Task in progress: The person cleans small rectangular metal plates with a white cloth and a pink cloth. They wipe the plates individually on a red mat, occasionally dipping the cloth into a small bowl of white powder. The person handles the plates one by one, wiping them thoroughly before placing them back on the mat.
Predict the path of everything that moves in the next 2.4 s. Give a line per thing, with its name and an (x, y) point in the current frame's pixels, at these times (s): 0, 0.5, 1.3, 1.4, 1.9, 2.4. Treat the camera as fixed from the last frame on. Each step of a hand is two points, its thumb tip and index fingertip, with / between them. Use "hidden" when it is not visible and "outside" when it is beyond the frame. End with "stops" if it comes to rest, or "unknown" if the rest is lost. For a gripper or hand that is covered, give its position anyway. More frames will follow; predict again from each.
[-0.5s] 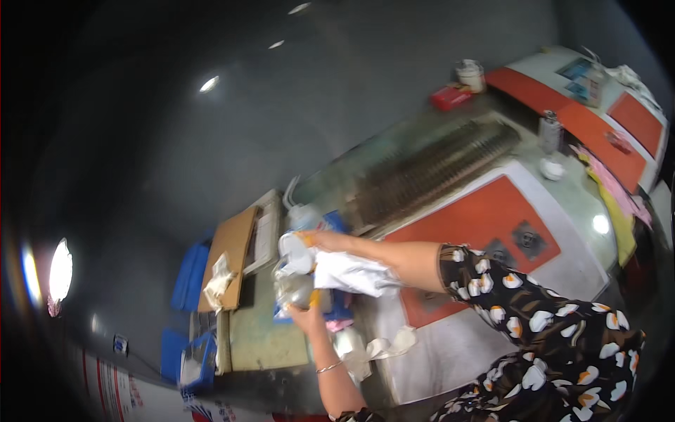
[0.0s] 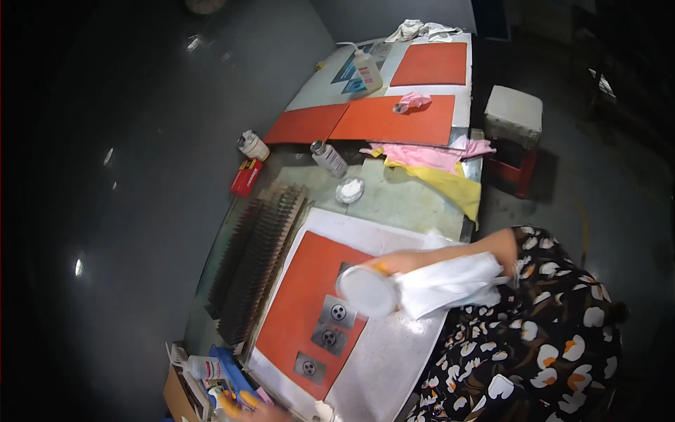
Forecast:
white cloth pad: (422, 287) (449, 192) (444, 260) (406, 275) (416, 280) (396, 311)
left hand: (244, 384)/(225, 388) (408, 178)/(412, 166) (409, 296)/(389, 283) (408, 303)/(386, 291) (387, 352)/(365, 344) (380, 359)/(354, 348)
right hand: (363, 293)/(345, 298) (426, 178)/(427, 166) (407, 272)/(399, 254) (365, 277)/(360, 262) (376, 306)/(370, 288) (361, 337)/(354, 321)

